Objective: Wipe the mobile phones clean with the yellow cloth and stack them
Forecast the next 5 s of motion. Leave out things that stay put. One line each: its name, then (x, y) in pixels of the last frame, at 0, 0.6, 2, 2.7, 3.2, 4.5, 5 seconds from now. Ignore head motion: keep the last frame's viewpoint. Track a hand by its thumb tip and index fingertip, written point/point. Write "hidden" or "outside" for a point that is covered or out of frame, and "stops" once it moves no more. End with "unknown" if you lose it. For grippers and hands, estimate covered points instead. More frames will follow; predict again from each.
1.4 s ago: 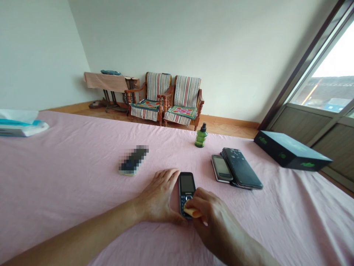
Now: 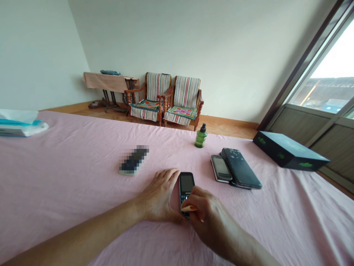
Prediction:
yellow cloth: (189, 209) (195, 207) (202, 209) (204, 208) (202, 210) (193, 211) (192, 211)
right hand: (197, 214)/(188, 219) (201, 214)/(190, 218) (211, 216)/(199, 218) (213, 213)/(203, 218) (210, 216)/(199, 221) (198, 213)/(191, 223) (196, 211)/(189, 221)

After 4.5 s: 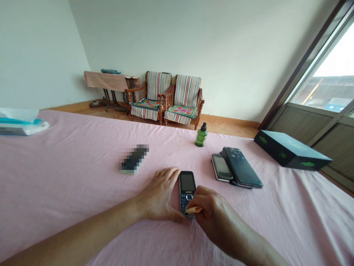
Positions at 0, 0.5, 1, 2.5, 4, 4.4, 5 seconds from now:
yellow cloth: (193, 210) (192, 209) (192, 210) (204, 209) (191, 213) (189, 214) (196, 212)
right hand: (198, 212)/(191, 222) (196, 210)/(189, 220) (198, 211)/(190, 220) (212, 216)/(203, 218) (198, 213)/(189, 224) (196, 212)/(188, 224) (204, 214)/(194, 224)

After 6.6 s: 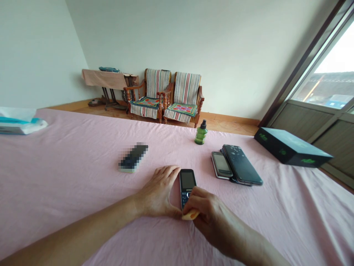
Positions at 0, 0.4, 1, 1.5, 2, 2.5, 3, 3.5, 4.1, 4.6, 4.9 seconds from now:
dark blue keypad phone: (188, 190) (192, 191) (192, 190) (192, 191) (193, 192) (189, 185) (184, 178) (184, 179) (185, 174) (185, 179) (184, 179)
yellow cloth: (190, 215) (199, 195) (197, 197) (204, 190) (206, 189) (205, 186) (205, 184) (204, 171) (182, 186) (201, 166) (189, 181)
left hand: (187, 219)/(185, 170) (187, 218)/(184, 171) (189, 219)/(186, 173) (187, 222)/(185, 169) (186, 217)/(196, 192) (182, 202)/(195, 186) (178, 188)/(183, 186) (177, 190)/(186, 183) (177, 188)/(183, 190) (178, 188)/(184, 186) (176, 188)/(183, 187)
right hand: (200, 217)/(190, 224) (205, 197)/(195, 200) (203, 202)/(192, 205) (209, 199)/(199, 197) (206, 190)/(203, 194) (199, 185)/(200, 191) (200, 179)/(200, 186) (205, 170)/(201, 173) (184, 186)/(177, 190) (203, 167)/(196, 164) (191, 180)/(183, 180)

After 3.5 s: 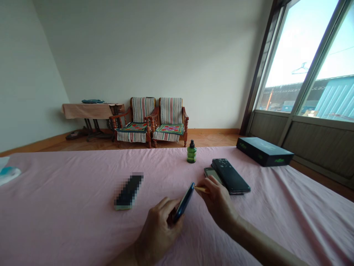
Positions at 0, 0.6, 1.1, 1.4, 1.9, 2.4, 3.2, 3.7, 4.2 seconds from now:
yellow cloth: (201, 190) (183, 210) (197, 185) (189, 204) (184, 218) (191, 210) (200, 189) (201, 186) (200, 190)
left hand: (179, 216)/(186, 206) (179, 214)/(185, 215) (180, 214)/(185, 210) (178, 214)/(184, 212) (179, 215)/(182, 217) (178, 217)/(184, 214) (175, 211)/(181, 207) (175, 211)/(181, 207) (174, 207)/(178, 202)
right hand: (201, 189)/(198, 192) (185, 210)/(179, 215) (199, 186)/(192, 184) (190, 202)/(183, 204) (185, 214)/(178, 219) (190, 206)/(182, 209) (201, 191)/(195, 188) (201, 187)/(196, 187) (202, 190)/(199, 197)

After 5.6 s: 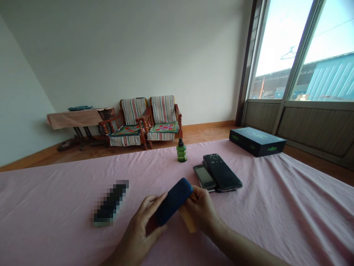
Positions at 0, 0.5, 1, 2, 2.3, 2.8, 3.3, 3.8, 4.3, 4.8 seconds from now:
dark blue keypad phone: (173, 201) (172, 204) (172, 206) (171, 206) (172, 208) (172, 208) (175, 205) (162, 214) (164, 212) (160, 210)
yellow cloth: (188, 216) (188, 220) (187, 189) (174, 215) (184, 192) (181, 195) (177, 213) (182, 207) (181, 209) (175, 215)
left hand: (165, 224)/(167, 194) (161, 225)/(170, 205) (164, 231)/(175, 224) (167, 233)/(173, 230) (167, 237)/(176, 228) (169, 235)/(175, 228) (166, 235)/(178, 221) (158, 222)/(165, 214) (163, 219)/(163, 215) (162, 217)/(163, 213)
right hand: (179, 197)/(183, 200) (180, 202)/(182, 208) (186, 190)/(179, 192) (181, 214)/(167, 214) (187, 194)/(176, 194) (186, 200)/(173, 200) (182, 218)/(170, 218) (180, 208)/(173, 212) (183, 210)/(172, 206) (178, 220)/(165, 220)

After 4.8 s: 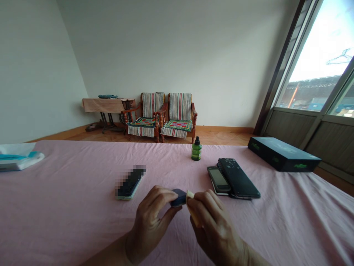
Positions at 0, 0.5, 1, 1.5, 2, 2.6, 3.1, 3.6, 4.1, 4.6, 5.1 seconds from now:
dark blue keypad phone: (178, 197) (176, 196) (176, 196) (177, 195) (176, 195) (176, 195) (177, 197) (179, 202) (181, 213) (180, 212) (182, 216)
yellow cloth: (192, 205) (189, 211) (188, 212) (192, 210) (192, 209) (191, 210) (187, 214) (196, 205) (191, 217) (185, 223) (182, 195)
left hand: (179, 204)/(180, 201) (177, 203)/(180, 199) (177, 205)/(179, 201) (178, 205)/(179, 202) (176, 203)/(177, 199) (179, 205)/(179, 202) (178, 207)/(180, 203) (180, 212)/(182, 210) (183, 238)/(183, 231) (179, 243)/(177, 186) (181, 244)/(180, 195)
right hand: (193, 211)/(182, 208) (192, 211)/(182, 204) (191, 213)/(180, 209) (193, 210)/(182, 208) (195, 209)/(185, 203) (193, 209)/(182, 209) (188, 218)/(176, 212) (199, 205)/(189, 208) (197, 221)/(187, 227) (190, 224)/(182, 238) (185, 195)/(178, 203)

